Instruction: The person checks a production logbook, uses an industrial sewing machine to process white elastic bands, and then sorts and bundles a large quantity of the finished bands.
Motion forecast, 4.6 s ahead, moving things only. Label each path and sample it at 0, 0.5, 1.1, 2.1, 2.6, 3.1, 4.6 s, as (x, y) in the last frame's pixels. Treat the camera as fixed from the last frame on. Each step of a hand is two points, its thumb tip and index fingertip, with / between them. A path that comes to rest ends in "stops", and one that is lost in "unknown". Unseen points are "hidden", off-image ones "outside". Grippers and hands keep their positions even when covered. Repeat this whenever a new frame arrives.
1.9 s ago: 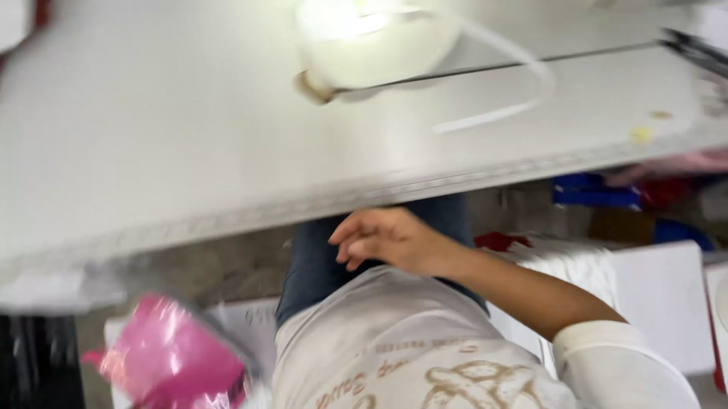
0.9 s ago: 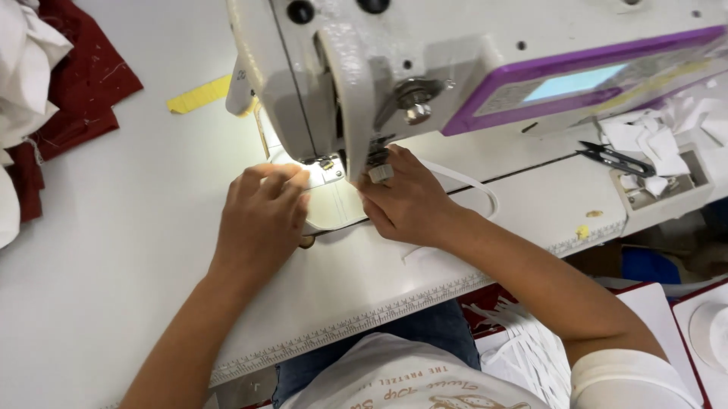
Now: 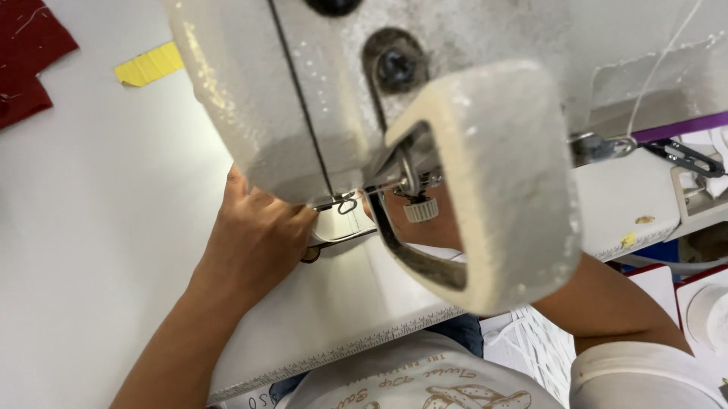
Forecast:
white elastic band: (497, 192) (464, 186) (502, 184) (473, 182) (476, 202) (467, 201) (480, 196)
small grey sewing lamp: (209, 75) (209, 75) (209, 75) (209, 75) (209, 75) (209, 75) (202, 118)
left hand: (288, 205)/(299, 213) (293, 199)/(308, 204) (292, 203)/(297, 220) (284, 199)/(302, 192) (289, 198)/(301, 183) (237, 201)/(260, 179) (276, 221)/(192, 144)
right hand: (406, 186)/(409, 183) (374, 197)/(378, 191) (387, 195)/(376, 208) (363, 199)/(377, 201) (355, 211)/(335, 191) (360, 241)/(337, 220) (364, 226)/(355, 214)

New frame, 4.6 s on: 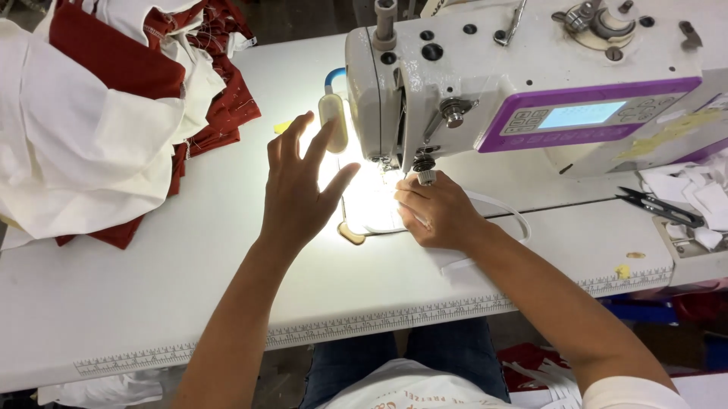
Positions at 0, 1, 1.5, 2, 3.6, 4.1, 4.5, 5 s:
white elastic band: (478, 197) (399, 189) (402, 190) (333, 175) (303, 181) (344, 163) (361, 153) (357, 173)
left hand: (355, 167)/(331, 123) (370, 200)/(359, 196) (316, 212)/(314, 210) (110, 287)/(124, 275) (106, 304)/(104, 291) (99, 299)/(98, 291) unknown
right hand: (400, 208)/(395, 202) (411, 183)/(415, 184) (398, 159)/(410, 151) (463, 157)/(483, 158) unknown

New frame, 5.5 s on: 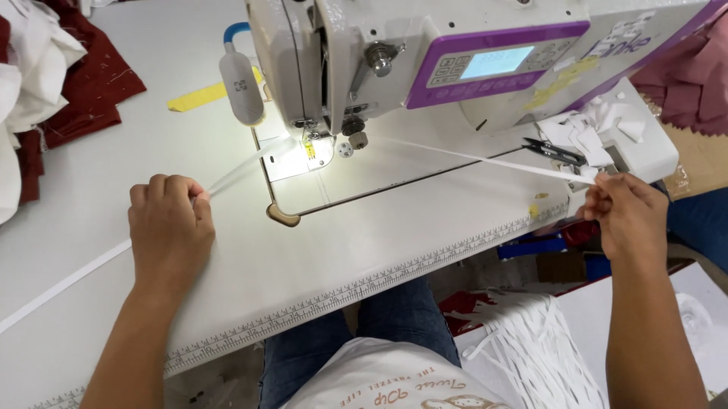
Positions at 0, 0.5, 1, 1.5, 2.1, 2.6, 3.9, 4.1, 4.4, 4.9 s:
white elastic band: (273, 150) (271, 144) (284, 145) (322, 136) (303, 147) (281, 157) (271, 153) (268, 155) (268, 154) (250, 151)
left hand: (195, 200)/(199, 202) (182, 188)/(186, 181) (186, 192)/(189, 187) (419, 259)/(427, 239) (382, 284)/(391, 276) (383, 277)/(391, 278) (378, 270)/(379, 259) (375, 271)/(375, 259) (369, 272)/(376, 268) (377, 268)/(376, 271)
right hand: (597, 174)/(597, 191) (599, 168)/(605, 182) (598, 170)/(612, 158) (479, 249)/(469, 255) (446, 289)/(430, 278) (418, 282)/(418, 277) (397, 262)/(394, 262) (390, 268)/(389, 264) (393, 263)/(391, 263) (388, 263)/(386, 259)

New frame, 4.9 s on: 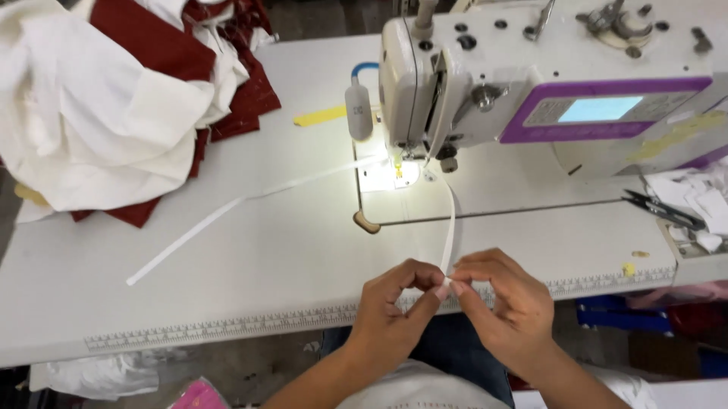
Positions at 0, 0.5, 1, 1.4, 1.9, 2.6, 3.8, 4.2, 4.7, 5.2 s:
white elastic band: (355, 165) (359, 169) (357, 171) (357, 170) (356, 170) (358, 170) (359, 164) (332, 170) (329, 169) (335, 157)
left hand: (444, 286)/(443, 288) (426, 287)/(428, 294) (425, 292)/(430, 290) (429, 288)/(433, 291) (425, 290)/(425, 294) (420, 296)/(424, 297) (392, 250)/(398, 253) (392, 196)/(389, 199) (391, 191)/(386, 195) (386, 186)/(390, 190)
right hand: (456, 282)/(454, 278) (446, 284)/(441, 281) (446, 284)/(445, 280) (444, 282)/(442, 279) (445, 287)/(439, 286) (440, 305)/(433, 302) (446, 262)/(434, 265) (469, 202)/(468, 197) (416, 205)/(402, 187) (421, 192)/(405, 180)

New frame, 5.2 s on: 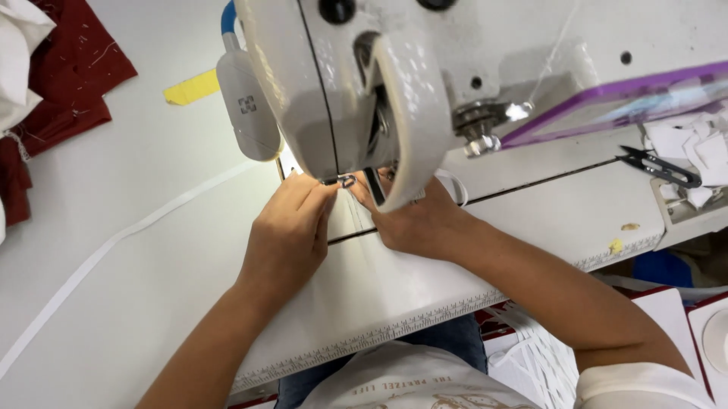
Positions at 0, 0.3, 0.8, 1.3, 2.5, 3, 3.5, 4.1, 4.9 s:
left hand: (329, 196)/(336, 198) (328, 200)/(330, 207) (325, 206)/(327, 211) (321, 199)/(329, 201) (296, 205)/(320, 214) (300, 206)/(326, 203) (299, 205)/(325, 206) (302, 192)/(322, 192) (315, 198)/(332, 199)
right hand: (377, 197)/(354, 183) (379, 204)/(360, 193) (389, 200)/(364, 190) (394, 191)/(365, 184) (397, 188)/(376, 184) (394, 190)/(377, 174) (373, 207)/(359, 177) (377, 197)/(352, 183) (376, 203)/(350, 192)

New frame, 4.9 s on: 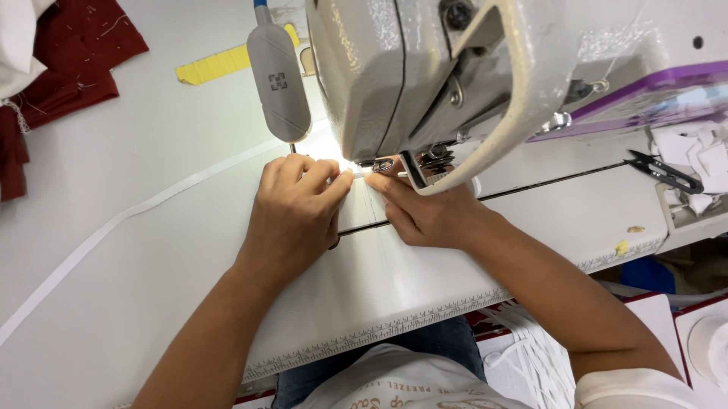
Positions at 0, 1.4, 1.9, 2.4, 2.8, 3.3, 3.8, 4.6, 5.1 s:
white elastic band: (267, 147) (279, 156) (284, 170) outside outside (550, 357) hidden hidden hidden
left hand: (329, 186)/(346, 188) (228, 185)/(224, 187) (6, 323)/(11, 313) outside outside (563, 338)/(597, 341) outside (122, 356)/(101, 338) (101, 362)/(80, 358)
right hand: (393, 194)/(366, 181) (592, 162)/(584, 155) (648, 253)/(622, 244) outside/(462, 366) outside outside (498, 344)/(509, 359) (555, 299)/(546, 280) (458, 290)/(449, 258)

